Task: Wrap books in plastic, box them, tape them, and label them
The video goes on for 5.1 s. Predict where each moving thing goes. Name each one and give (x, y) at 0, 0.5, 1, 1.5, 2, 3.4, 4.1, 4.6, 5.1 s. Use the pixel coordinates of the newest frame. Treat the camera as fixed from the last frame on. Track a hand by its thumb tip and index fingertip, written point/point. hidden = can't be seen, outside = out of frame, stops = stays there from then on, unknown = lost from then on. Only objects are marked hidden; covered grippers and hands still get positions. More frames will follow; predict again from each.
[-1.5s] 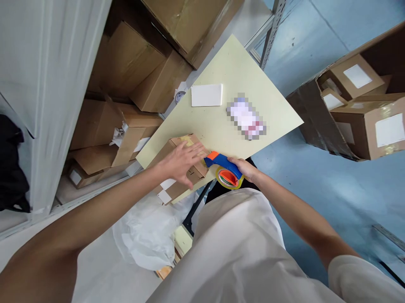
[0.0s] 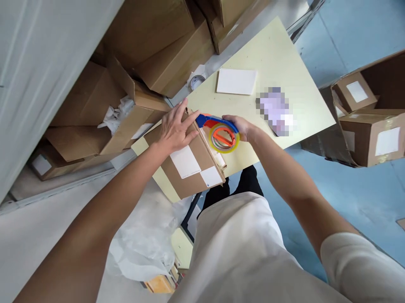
small cardboard box with handwriting: (185, 157) (188, 155) (183, 152) (179, 147) (178, 148) (182, 154) (176, 148) (183, 157) (187, 156)
blue and orange tape dispenser: (220, 134) (245, 178) (232, 157) (230, 140) (226, 180) (236, 180) (232, 140) (231, 166) (243, 156)
left hand: (198, 132)/(196, 112) (203, 130)/(195, 117) (167, 132)/(152, 118) (207, 157)/(200, 118) (208, 151)/(193, 113) (180, 142)/(149, 117) (209, 153)/(193, 113) (203, 146)/(173, 114) (213, 153)/(195, 116)
right hand: (223, 117)/(219, 124) (248, 162)/(239, 164) (239, 144)/(229, 151) (237, 127)/(229, 136) (233, 169)/(224, 170) (241, 166)/(235, 169) (237, 128)/(231, 136) (237, 148)/(230, 154) (244, 140)/(239, 149)

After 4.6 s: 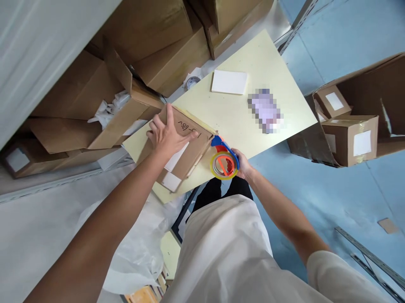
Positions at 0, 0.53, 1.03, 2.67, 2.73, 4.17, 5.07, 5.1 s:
small cardboard box with handwriting: (177, 149) (181, 150) (183, 156) hidden (173, 158) (179, 162) (183, 156) (183, 156)
blue and orange tape dispenser: (224, 160) (235, 150) (235, 137) hidden hidden hidden hidden hidden
left hand: (197, 139)/(168, 106) (206, 145)/(190, 109) (205, 157)/(197, 122) unknown
right hand: (230, 143)/(223, 148) (236, 135)/(232, 144) (214, 101)/(212, 108) (218, 147)/(202, 121) (219, 159)/(205, 134) (208, 149)/(205, 122) (236, 101)/(231, 104) (235, 99)/(231, 103)

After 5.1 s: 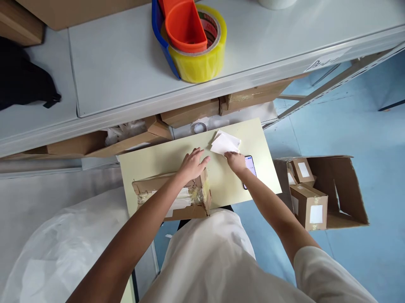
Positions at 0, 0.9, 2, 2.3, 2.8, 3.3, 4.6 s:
single white label: hidden (194, 129) (193, 150) (188, 181) (128, 272) outside (108, 297)
left hand: (209, 156)/(205, 151) (204, 137)/(201, 132) (188, 135)/(191, 139) (179, 183)/(182, 174) outside/(132, 271) outside outside/(125, 302)
right hand: (228, 157)/(225, 157) (216, 138)/(218, 134) (213, 145)/(215, 129) (196, 172)/(200, 153) (138, 282)/(127, 274) outside outside

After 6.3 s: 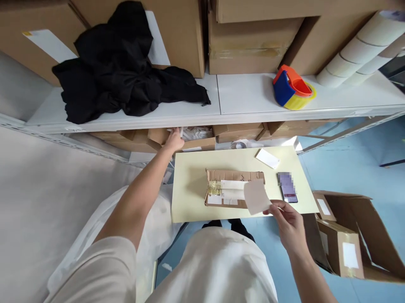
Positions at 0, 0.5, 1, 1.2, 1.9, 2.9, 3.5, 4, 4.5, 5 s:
small cardboard box with handwriting: (233, 189) (233, 189) (233, 189) (233, 189) (233, 189) (235, 193) (237, 194) (369, 242) outside outside
single white label: (256, 197) (246, 201) (250, 217) (243, 204) (235, 189) (236, 190) (237, 192) (350, 236) outside hidden
left hand: (185, 140)/(184, 134) (239, 210)/(242, 211) (232, 213)/(230, 215) (228, 201)/(225, 200) (223, 188)/(217, 182) (218, 204)/(216, 189) (217, 181)/(214, 184) (333, 211)/(308, 189) outside (345, 222)/(339, 209)
right hand: (269, 205)/(267, 208) (251, 216)/(244, 207) (272, 212)/(269, 216) (261, 199)/(258, 203) (247, 187)/(252, 177) (253, 206)/(255, 194) (266, 193)/(259, 188) (404, 275)/(381, 254) unknown

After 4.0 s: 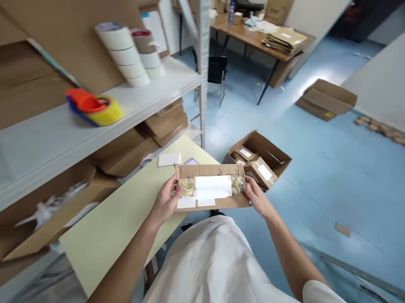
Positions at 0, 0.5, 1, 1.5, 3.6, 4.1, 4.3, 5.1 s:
small cardboard box with handwriting: (212, 187) (278, 148) (260, 144) stops
single white label: (213, 187) (277, 146) hidden hidden hidden hidden hidden hidden
left hand: (181, 186)/(177, 175) (268, 134)/(259, 130) (204, 181)/(202, 172) outside outside unknown

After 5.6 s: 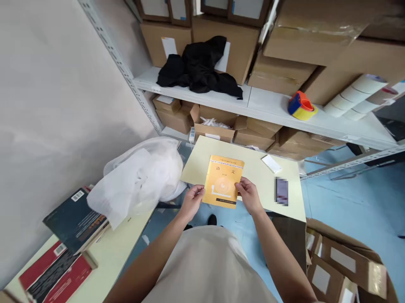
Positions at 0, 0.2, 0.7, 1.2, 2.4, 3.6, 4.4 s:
yellow book: (223, 181) (230, 178) (230, 165) (234, 160) (239, 156) stops
left hand: (204, 188)/(207, 189) (214, 185)/(215, 185) (214, 171)/(215, 172) (219, 164)/(220, 165) (225, 162)/(222, 164) (230, 159)/(228, 160) (227, 160)/(226, 155)
right hand: (235, 183)/(232, 179) (244, 177)/(240, 175) (248, 154)/(246, 157) (251, 149)/(249, 147) (255, 146)/(253, 145) (252, 145)/(252, 146) (251, 160)/(249, 163)

